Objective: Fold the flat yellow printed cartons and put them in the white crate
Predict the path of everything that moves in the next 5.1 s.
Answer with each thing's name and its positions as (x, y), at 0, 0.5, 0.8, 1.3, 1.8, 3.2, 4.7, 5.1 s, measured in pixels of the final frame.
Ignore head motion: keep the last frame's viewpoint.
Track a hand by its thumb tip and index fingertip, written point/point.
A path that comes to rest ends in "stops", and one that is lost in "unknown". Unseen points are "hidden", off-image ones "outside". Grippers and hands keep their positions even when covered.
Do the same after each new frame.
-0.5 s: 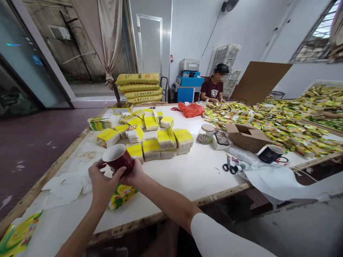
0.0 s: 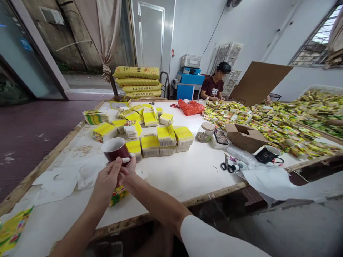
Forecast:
dark red mug: (116, 151) (104, 151) (75, 163) (58, 175) stops
yellow printed carton: (119, 193) (119, 193) (119, 193) (119, 193) (121, 186) (106, 223) outside outside
left hand: (122, 157)/(123, 169) (102, 153)/(103, 166) (75, 162)/(76, 173) (60, 176)/(64, 184) (48, 186)/(52, 193) outside/(105, 236) outside outside/(95, 248)
right hand: (129, 152)/(118, 158) (122, 154)/(120, 153) (134, 158)/(135, 156) (140, 163)/(142, 165) (136, 183)/(134, 178) (126, 212)/(129, 207) outside/(103, 256) (109, 244)/(115, 240)

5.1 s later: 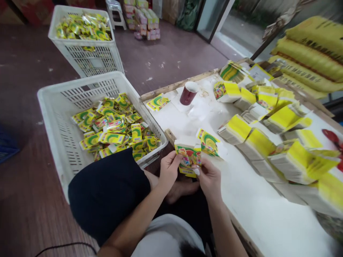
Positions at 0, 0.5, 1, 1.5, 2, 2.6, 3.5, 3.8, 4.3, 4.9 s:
yellow printed carton: (188, 157) (194, 162) (193, 164) (189, 168) (193, 166) (190, 166) (189, 165) (189, 167) (189, 168) (185, 163)
left hand: (183, 153)/(186, 155) (185, 171)/(177, 142) (190, 175)/(188, 153) (184, 173)/(189, 159) (184, 167)/(189, 159) (185, 172)/(187, 158) (184, 173)/(185, 158) (191, 178)/(184, 159) (189, 178)/(184, 157) (178, 159)/(168, 148)
right hand: (193, 163)/(193, 164) (211, 164)/(201, 163) (206, 162)/(194, 156) (194, 161)/(187, 155) (195, 168)/(195, 172) (201, 170)/(194, 168) (197, 170)/(199, 152) (195, 176)/(189, 166) (194, 177)/(189, 170) (193, 173)/(190, 167)

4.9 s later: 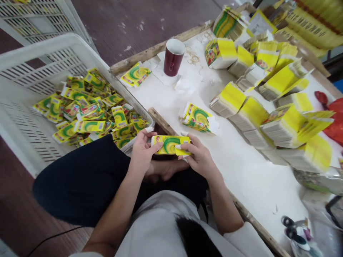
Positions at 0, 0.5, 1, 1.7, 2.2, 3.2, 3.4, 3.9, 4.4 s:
yellow printed carton: (171, 145) (174, 146) (142, 134) (95, 115) stops
yellow printed carton: (198, 118) (198, 118) (198, 118) (198, 117) (142, 145) (179, 148) (173, 149) (176, 153) (176, 155)
left hand: (163, 142)/(153, 130) (168, 146)/(162, 135) unknown
right hand: (181, 153)/(178, 147) (181, 155)/(187, 133) (200, 129)/(203, 121) (203, 126)/(211, 123) (156, 160)/(158, 156) (187, 155)/(179, 154) (185, 155)/(182, 154) (186, 142)/(178, 147) (189, 151)/(176, 141)

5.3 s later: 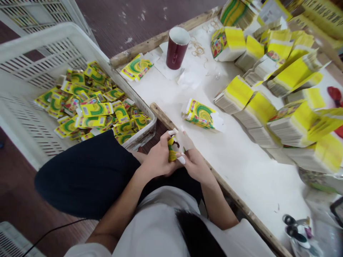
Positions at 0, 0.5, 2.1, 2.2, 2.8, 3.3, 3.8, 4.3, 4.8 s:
yellow printed carton: (175, 147) (175, 144) (66, 125) stops
yellow printed carton: (202, 114) (202, 114) (183, 119) (156, 138) (165, 140) (174, 155) (169, 145) (173, 148) (175, 151)
left hand: (177, 158)/(173, 135) (175, 155)/(168, 137) (152, 143)/(163, 125) (144, 146)/(164, 126) (156, 138)/(159, 134) (180, 172)/(175, 139) (176, 153)/(166, 131) (181, 160)/(167, 132) (176, 162)/(174, 147)
right hand: (175, 150)/(172, 131) (183, 152)/(178, 141) (191, 136)/(198, 133) (172, 150)/(176, 147) (173, 149)/(174, 144) (188, 154)/(180, 157) (184, 148)/(191, 139) (194, 146)/(172, 143) (173, 150)/(166, 135)

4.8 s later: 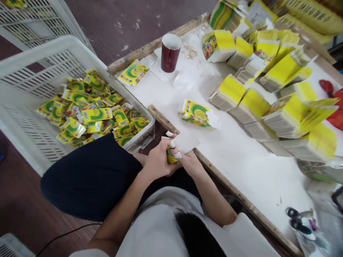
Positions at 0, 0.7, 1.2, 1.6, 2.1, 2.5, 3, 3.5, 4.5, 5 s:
yellow printed carton: (175, 150) (172, 146) (170, 145) (139, 133) (84, 112) stops
yellow printed carton: (197, 113) (197, 113) (197, 113) (197, 113) (199, 112) (156, 142) (140, 143) (159, 142) (173, 140) (177, 145)
left hand: (176, 160)/(173, 146) (174, 155)/(168, 138) (174, 154)/(164, 133) (138, 129)/(147, 127) (159, 133)/(158, 130) (155, 157)/(163, 130) (123, 136)/(145, 138) (152, 138)/(155, 137) (177, 154)/(168, 132) (182, 158)/(169, 132)
right hand: (172, 147)/(165, 135) (179, 151)/(171, 143) (175, 154)/(182, 127) (206, 119)/(208, 115) (206, 120)/(212, 117) (178, 145)/(179, 143) (152, 161)/(155, 150) (171, 149)/(168, 150) (183, 144)/(186, 140) (193, 140)/(174, 141)

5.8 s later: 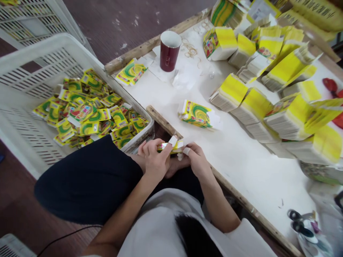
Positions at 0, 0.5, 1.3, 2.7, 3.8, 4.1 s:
yellow printed carton: (171, 146) (172, 147) (174, 153) (171, 153) (94, 118) (94, 118)
yellow printed carton: (197, 114) (197, 114) (197, 114) (197, 114) (203, 112) (167, 135)
left hand: (168, 149)/(174, 144) (164, 148)/(163, 135) (176, 156)/(172, 143) (173, 163)/(170, 145) (149, 136)/(149, 134) (151, 156)/(160, 135)
right hand: (180, 148)/(181, 149) (178, 150)/(176, 150) (175, 153)/(169, 142) (177, 162)/(174, 154) (205, 124)/(216, 122) (180, 147)/(185, 144)

